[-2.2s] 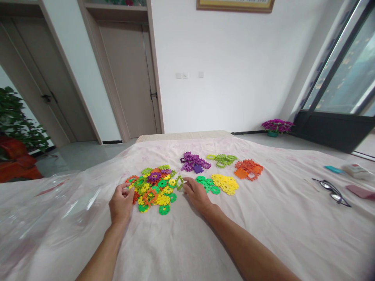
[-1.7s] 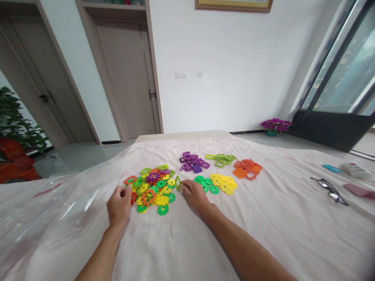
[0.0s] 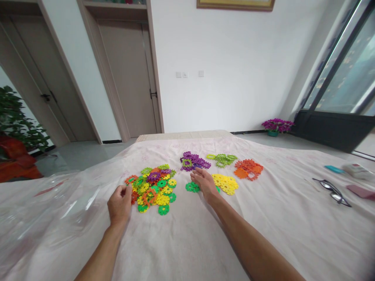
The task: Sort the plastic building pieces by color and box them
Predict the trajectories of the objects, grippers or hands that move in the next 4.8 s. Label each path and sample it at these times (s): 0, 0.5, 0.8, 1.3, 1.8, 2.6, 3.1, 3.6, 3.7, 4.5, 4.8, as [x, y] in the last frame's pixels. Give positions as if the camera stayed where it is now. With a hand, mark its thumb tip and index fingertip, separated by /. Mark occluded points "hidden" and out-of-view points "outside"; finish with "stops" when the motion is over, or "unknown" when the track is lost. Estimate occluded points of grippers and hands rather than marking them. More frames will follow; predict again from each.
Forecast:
green snowflake disc: [172, 197] [172, 197] [172, 199] [172, 200] [173, 200] [176, 196] [183, 191] [191, 186] [191, 186] hidden hidden
yellow snowflake disc: [164, 201] [164, 201] [164, 201] [164, 201] [164, 201] [164, 201] [164, 201] [162, 200] [162, 199] [175, 194] [191, 181]
right hand: [193, 174]/[195, 169] [171, 208]/[171, 195] [174, 204]/[173, 196] [171, 207]/[173, 197] [173, 205]/[173, 197] [178, 195]/[176, 193] [180, 192]/[174, 182] [166, 213]/[162, 209] [166, 214]/[160, 207] [176, 194]/[172, 191] [194, 179]/[191, 175]

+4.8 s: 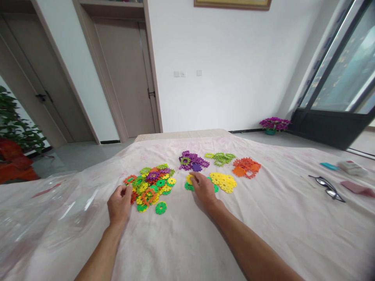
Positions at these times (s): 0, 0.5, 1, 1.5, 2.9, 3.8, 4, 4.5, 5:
yellow snowflake disc: [190, 180] [216, 174] [218, 173] hidden hidden hidden hidden hidden hidden
green snowflake disc: [161, 208] [161, 208] [161, 208] [161, 208] [185, 183] [190, 185] hidden hidden hidden
yellow snowflake disc: hidden hidden hidden hidden [181, 187] [181, 200] [181, 200] [182, 198] [194, 177]
left hand: [131, 185]/[131, 192] [131, 186]/[131, 191] [132, 186]/[131, 192] [131, 186]/[131, 192] [131, 186]/[131, 192] [131, 186]/[131, 192] [132, 186]/[131, 192] [130, 186]/[130, 192] [132, 187]/[129, 184]
right hand: [193, 178]/[190, 174] [213, 172]/[214, 169] [217, 174]/[218, 170] [199, 177]/[198, 171] [186, 182]/[182, 182] [189, 181]/[186, 177] [174, 205]/[177, 197] [179, 201]/[180, 199] [197, 178]/[191, 175]

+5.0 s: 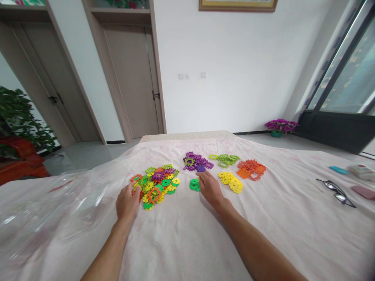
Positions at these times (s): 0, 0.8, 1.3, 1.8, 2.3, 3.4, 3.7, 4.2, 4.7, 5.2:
green snowflake disc: hidden [171, 191] [172, 190] [182, 184] [179, 192] [180, 189] [190, 181] hidden hidden hidden
yellow snowflake disc: [171, 187] [171, 187] [174, 187] [185, 183] [193, 175] hidden hidden hidden hidden hidden
yellow snowflake disc: hidden hidden hidden [169, 191] [169, 191] [169, 191] [169, 191] [169, 191] [171, 188] [201, 169]
left hand: [138, 186]/[136, 183] [144, 188]/[145, 183] stops
right hand: [201, 178]/[196, 175] [177, 189]/[173, 181] [175, 191]/[178, 191] [184, 183]/[184, 184] [195, 173]/[193, 173] [181, 188]/[178, 189] [192, 178]/[189, 175] [171, 197]/[169, 190] [172, 193]/[173, 196] [206, 170]/[203, 169]

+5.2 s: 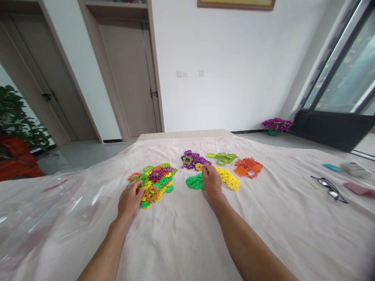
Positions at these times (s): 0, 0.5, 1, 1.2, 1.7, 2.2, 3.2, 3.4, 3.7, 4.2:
yellow snowflake disc: [199, 167] [213, 166] [215, 170] [215, 170] hidden hidden hidden hidden hidden hidden
green snowflake disc: [169, 189] [169, 189] [169, 189] [169, 189] [171, 194] [175, 191] [204, 170] [202, 172] [198, 176] hidden
right hand: [204, 168]/[201, 167] [216, 167]/[211, 164] [194, 174]/[191, 173] [182, 183]/[177, 181] [173, 197]/[173, 195] [173, 190]/[175, 193] [208, 169]/[206, 166] [206, 170]/[203, 168] [204, 171]/[200, 169] [172, 196]/[170, 185]

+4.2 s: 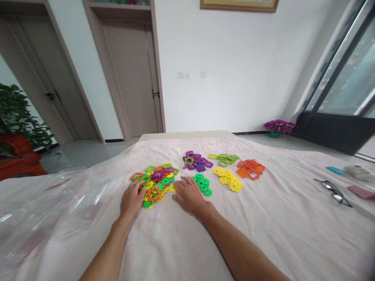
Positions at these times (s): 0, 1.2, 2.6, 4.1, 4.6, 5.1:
yellow snowflake disc: [172, 188] [194, 173] hidden hidden hidden hidden
yellow snowflake disc: hidden hidden [169, 176] [219, 171] hidden hidden
left hand: [144, 187]/[144, 182] [144, 187]/[144, 182] [144, 187]/[145, 181] [144, 188]/[147, 184] [142, 186]/[144, 180] [176, 169]/[175, 164]
right hand: [174, 196]/[172, 186] [200, 171]/[197, 175] [169, 193]/[164, 181] [224, 170]/[221, 167] [208, 172]/[204, 169] [204, 174]/[201, 177]

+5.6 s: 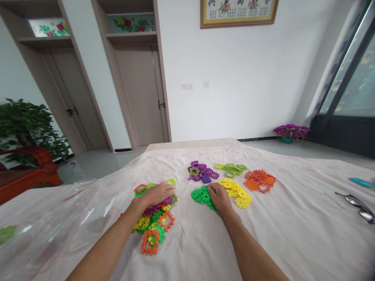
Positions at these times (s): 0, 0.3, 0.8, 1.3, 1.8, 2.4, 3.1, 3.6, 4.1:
pile of mixed-color building pieces: [157, 208] [152, 215] [156, 216] stops
lime gear piece: hidden [172, 196] [172, 196] [172, 196] [196, 183] [224, 168] hidden hidden hidden
purple window piece: hidden [169, 202] [169, 202] [169, 202] [169, 202] [169, 202] [169, 203] [186, 186] [206, 173]
right hand: [210, 187]/[206, 190] [211, 187]/[207, 185] [184, 201]/[177, 190] [178, 201]/[175, 200] [201, 182]/[198, 180] [206, 185]/[201, 180] [172, 211]/[168, 201] [191, 186]/[191, 194] [203, 179]/[202, 174]

